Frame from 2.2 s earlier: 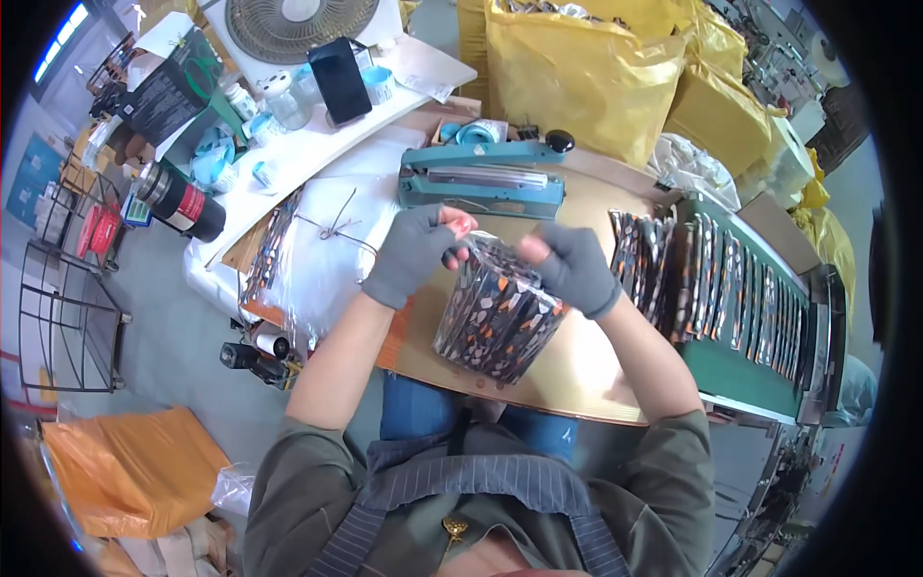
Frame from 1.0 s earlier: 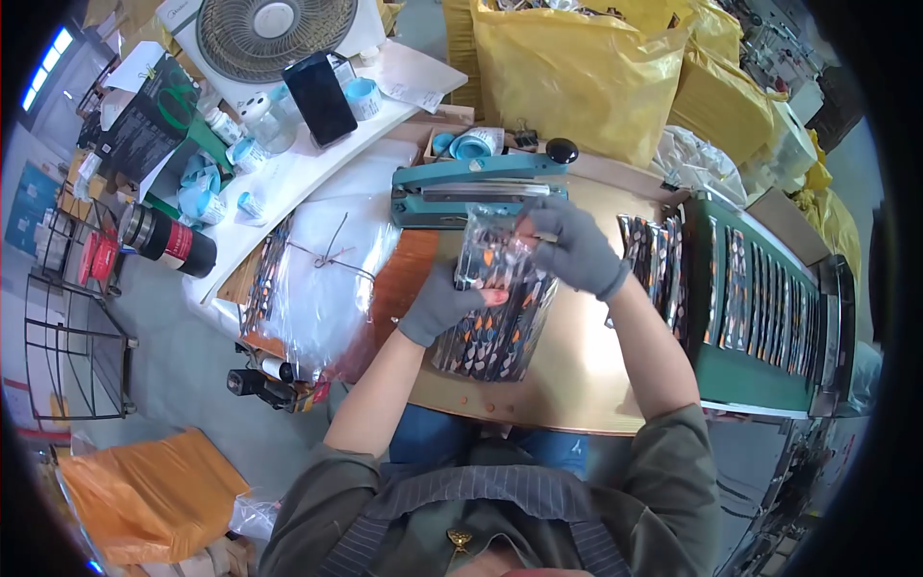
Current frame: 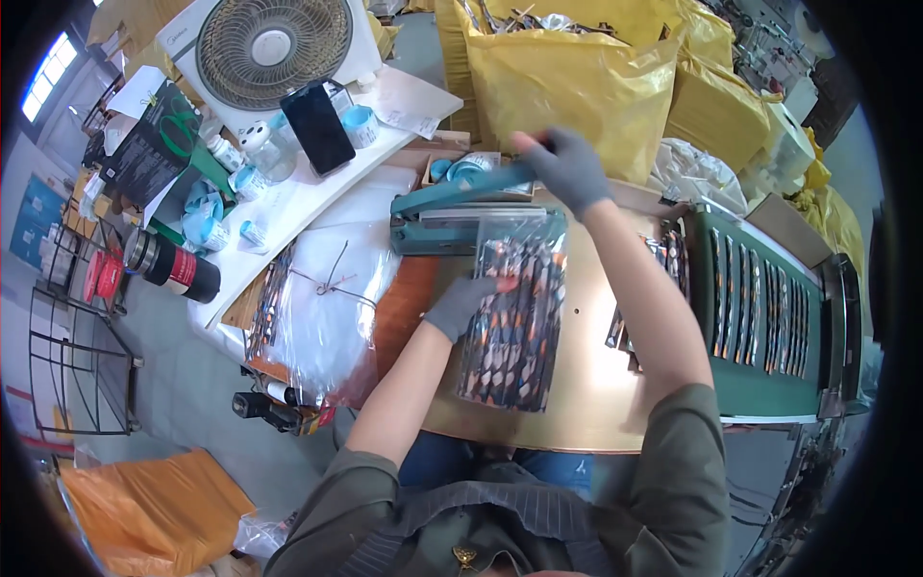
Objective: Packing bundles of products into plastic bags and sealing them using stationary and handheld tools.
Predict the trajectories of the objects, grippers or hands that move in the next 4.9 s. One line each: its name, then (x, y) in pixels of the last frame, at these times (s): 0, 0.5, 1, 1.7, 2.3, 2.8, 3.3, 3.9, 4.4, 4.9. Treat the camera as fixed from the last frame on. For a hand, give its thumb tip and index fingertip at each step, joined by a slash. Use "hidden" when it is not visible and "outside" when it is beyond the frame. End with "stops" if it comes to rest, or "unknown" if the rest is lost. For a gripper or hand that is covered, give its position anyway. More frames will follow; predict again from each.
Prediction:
clear bag of patterned chopstick packets: (513, 320) (485, 297) (485, 299) (432, 343) stops
bundle of patterned chopstick packets: (666, 271) (666, 271) (666, 271) (666, 271) (666, 271) (643, 297) (588, 307) (577, 345) (534, 490) (539, 469)
small clear plastic bag: hidden hidden hidden (313, 333) (510, 389) (442, 334) (525, 296) (484, 281) (510, 324) (538, 371)
teal heat sealer lever with black knob: (473, 185) (467, 202) (471, 207) (475, 187) stops
left hand: (510, 282)/(512, 274) (479, 257)/(481, 254) (478, 260)/(476, 253) (312, 347)/(307, 347) (468, 396)/(480, 409) (502, 335)/(500, 300) (593, 273)/(567, 273) (560, 373)/(547, 286) (505, 450)/(542, 422) (522, 453)/(519, 440)
right hand: (520, 144)/(538, 142) (539, 179)/(549, 184) (536, 194)/(549, 190) (541, 420)/(552, 395) (539, 374)/(550, 380) (632, 278)/(674, 258) (594, 273)/(599, 281) (580, 392)/(592, 291) (519, 430)/(500, 386) (553, 373)/(505, 356)

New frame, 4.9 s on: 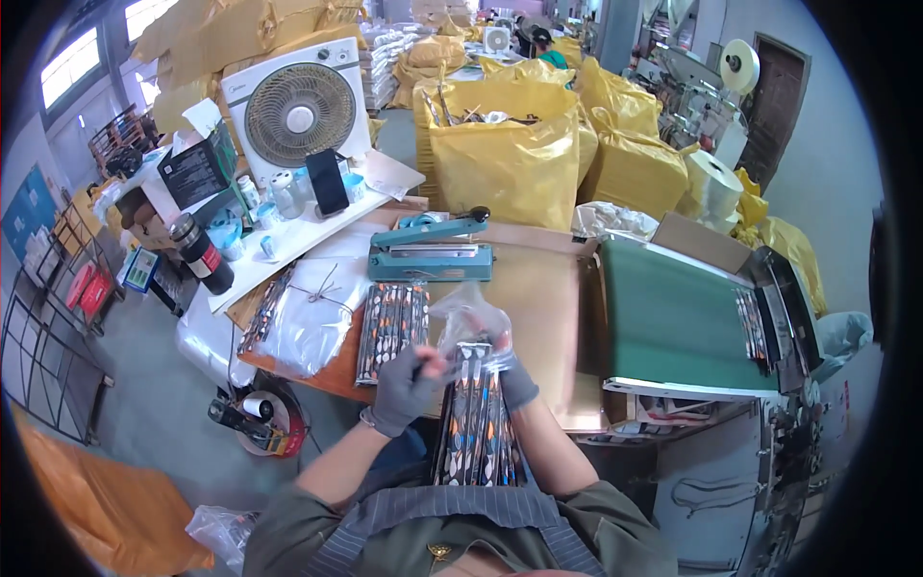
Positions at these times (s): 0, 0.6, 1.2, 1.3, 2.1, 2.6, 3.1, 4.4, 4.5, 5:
clear bag of patterned chopstick packets: (394, 330) (394, 330) (394, 330) (394, 330) (394, 330) (394, 330) (410, 354) (382, 335) stops
bundle of patterned chopstick packets: (479, 418) (487, 340) (511, 323) (506, 312) (434, 316) (428, 320) (435, 323) stops
small clear plastic bag: (464, 325) (487, 340) (513, 323) (509, 310) (433, 311) (428, 317) (435, 323) stops
large translucent bag with green print: hidden hidden hidden hidden hidden hidden hidden (200, 327) (169, 342) (169, 497)
teal heat sealer lever with black knob: (430, 231) (430, 231) (430, 231) (430, 231) (412, 225) (424, 249) (427, 232) stops
left hand: (457, 381)/(454, 371) (461, 307)/(455, 304) (487, 272)/(486, 275) (485, 279)/(487, 284) (431, 287)/(429, 289) (425, 292)/(422, 297) (397, 303)/(396, 307) (168, 369)/(172, 368) (145, 391)/(149, 390) (176, 516)/(148, 511)
right hand: (479, 337)/(444, 328) (519, 339)/(527, 333) (578, 291)/(579, 288) (568, 276)/(575, 269) (449, 196)/(463, 192) (478, 233)/(485, 239) (458, 325)/(468, 311) (345, 418)/(327, 396) (340, 421)/(320, 397) (202, 442)/(191, 435)

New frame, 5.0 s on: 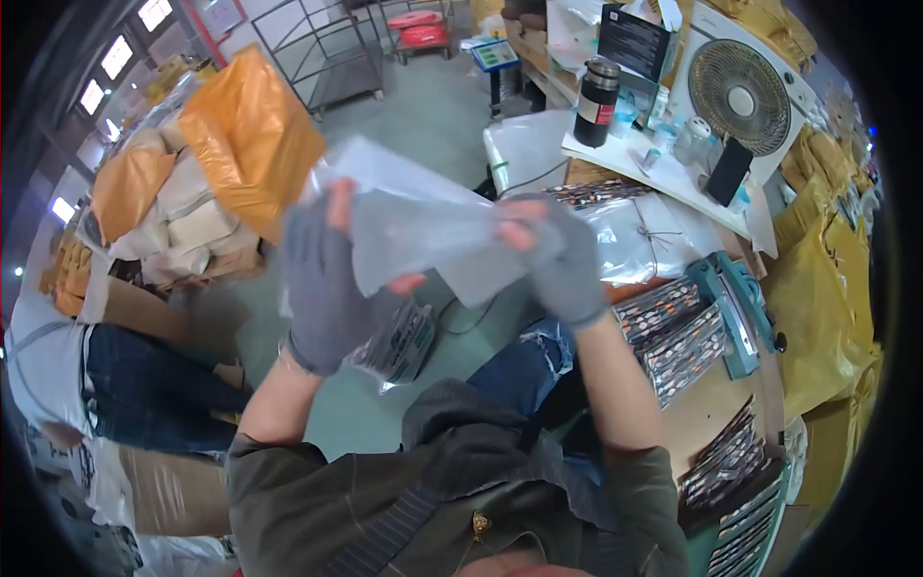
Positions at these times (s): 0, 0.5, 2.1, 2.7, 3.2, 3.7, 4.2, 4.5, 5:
clear bag of patterned chopstick packets: (656, 312) (656, 312) (656, 312) (656, 312) (656, 312) (656, 312) (656, 312) (624, 282) (505, 402)
bundle of patterned chopstick packets: (685, 353) (685, 353) (685, 353) (685, 353) (685, 353) (685, 353) (665, 312) (654, 278) (555, 379)
small clear plastic bag: (685, 353) (685, 353) (685, 353) (685, 353) (685, 353) (685, 353) (665, 312) (654, 278) (555, 379)
large translucent bag with green print: (418, 231) (529, 360) (490, 337) (513, 346) (465, 247) (457, 326) (528, 305) (512, 329) (523, 320)
left hand: (406, 252)/(377, 217) (472, 407)/(461, 390) (486, 352)/(491, 352) (504, 324)/(514, 333) (283, 200)/(274, 200) (428, 225)/(421, 229) (527, 205)/(511, 211) (524, 253)/(508, 257) (551, 260)/(546, 253)
right hand: (515, 233)/(506, 216) (650, 321)/(642, 314) (522, 352)/(538, 337) (494, 366)/(510, 354) (496, 259)/(490, 224) (518, 357)/(512, 336) (677, 319)/(682, 326) (650, 285)/(654, 290) (591, 380)/(569, 359)

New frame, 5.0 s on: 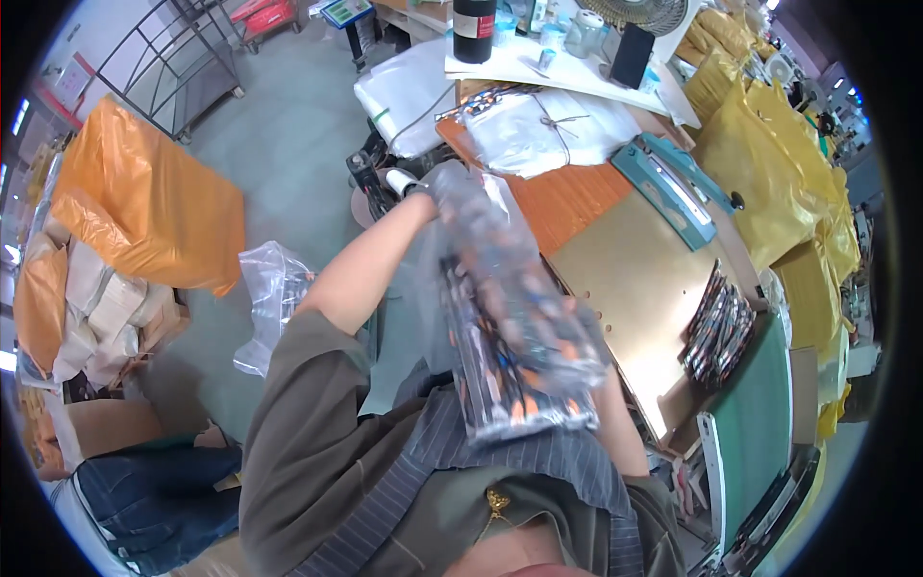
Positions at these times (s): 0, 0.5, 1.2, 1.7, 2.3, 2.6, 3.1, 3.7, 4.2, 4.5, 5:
clear bag of patterned chopstick packets: (490, 353) (442, 296) hidden hidden hidden hidden hidden hidden hidden hidden hidden
bundle of patterned chopstick packets: (531, 310) (490, 267) hidden hidden hidden hidden hidden hidden hidden hidden hidden
small clear plastic bag: (531, 310) (490, 267) hidden hidden hidden hidden hidden hidden hidden hidden hidden
large translucent bag with green print: (469, 260) (454, 262) (476, 237) (485, 261) (391, 211) (405, 197) stops
bundle of patterned chopstick packets: (718, 332) (718, 332) (718, 332) (718, 332) (718, 332) (711, 333) (666, 320) (585, 295) (579, 311) (586, 305) (610, 284)
left hand: (480, 188)/(470, 184) (515, 315)/(521, 309) (508, 402)/(525, 385) (464, 270)/(484, 252) (322, 142)/(318, 135) (429, 111)/(413, 83) (694, 306)/(669, 311) (607, 268)/(591, 267) (577, 266)/(598, 257) (616, 261)/(605, 251) (636, 257)/(618, 264)
right hand: (569, 299)/(536, 285) (460, 242)/(446, 216) (441, 229)/(442, 205) (446, 278)/(456, 251) (477, 218)/(496, 162) (730, 288)/(745, 302) (688, 299)/(693, 315) (622, 263)/(611, 268) (630, 255)/(610, 262) (614, 262)/(604, 272) (640, 260)/(630, 270)

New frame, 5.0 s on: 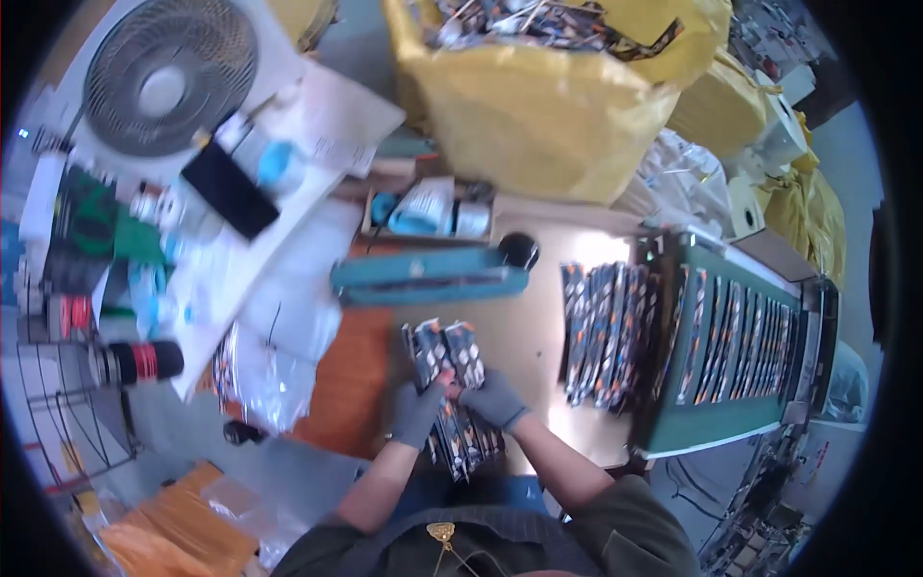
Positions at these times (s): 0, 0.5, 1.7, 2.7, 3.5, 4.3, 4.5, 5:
bundle of patterned chopstick packets: (453, 397) (444, 496) (457, 517) (480, 530) (449, 565) (435, 351) (427, 346) (409, 356)
small clear plastic bag: hidden hidden (362, 467) (480, 523) (450, 562) (435, 347) (427, 343) (408, 353)
teal heat sealer lever with black knob: (430, 270) (430, 270) (430, 270) (430, 270) (430, 270) (423, 261) (413, 257) (420, 248)
left hand: (448, 375)/(442, 377) (456, 488)/(434, 412) (413, 475)/(414, 462) (441, 488)/(428, 479) (468, 530)/(479, 511) (424, 309)/(424, 298) (421, 315)/(419, 301) (406, 318)/(397, 300)
right hand: (450, 390)/(457, 377) (456, 507)/(470, 431) (440, 475)/(421, 454) (534, 499)/(542, 497) (516, 516)/(545, 491) (502, 220)/(515, 217) (501, 220)/(513, 223) (593, 257)/(619, 231)

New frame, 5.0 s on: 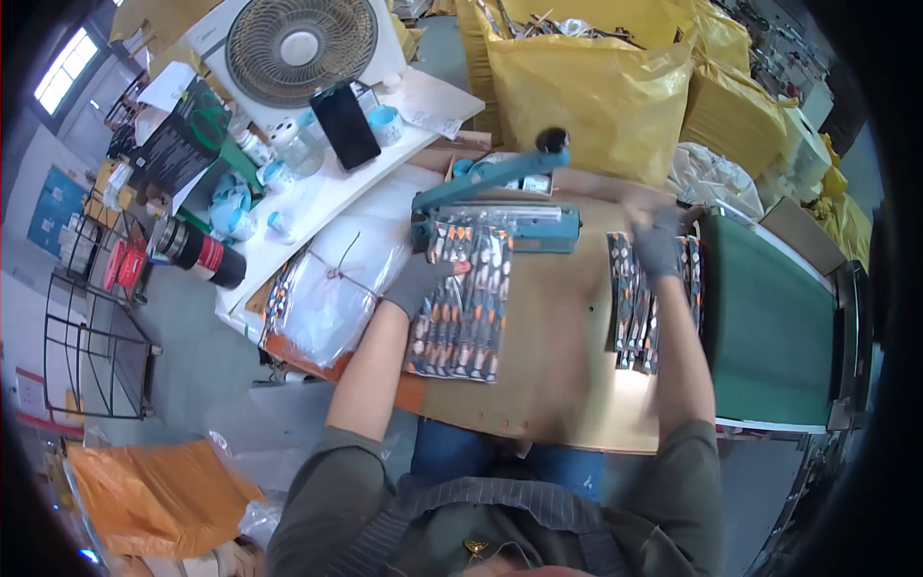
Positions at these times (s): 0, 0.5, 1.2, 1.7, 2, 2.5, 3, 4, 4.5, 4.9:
bundle of patterned chopstick packets: (461, 300) (420, 309) stops
small clear plastic bag: (461, 297) (420, 309) stops
bundle of patterned chopstick packets: (649, 300) (609, 317) (554, 402) (481, 499) (482, 486) (524, 486) (558, 507) (594, 418) (498, 385) (490, 302)
small clear plastic bag: hidden hidden hidden hidden (322, 320) (478, 374) (547, 394) (593, 365) (509, 347) (494, 296)
teal heat sealer lever with black knob: (487, 176) (487, 176) (487, 176) (487, 176) (487, 176) (487, 176) (487, 176) (487, 176) (487, 176) (465, 180)
left hand: (463, 262)/(455, 252) (584, 262)/(582, 275) (557, 417)/(565, 345) (340, 329)/(331, 323) (307, 321)/(307, 323) (450, 360)/(453, 367) (499, 431)/(497, 423) (568, 310)/(572, 292) (516, 338)/(511, 292) (486, 261)/(485, 261)
right hand: (628, 221)/(648, 198) (606, 269)/(619, 275) (533, 406)/(580, 307) (504, 407)/(493, 404) (501, 395)/(483, 376) (554, 394)/(532, 363) (555, 420)/(530, 400) (687, 332)/(689, 321) (565, 274)/(573, 285) (513, 131)/(535, 129)

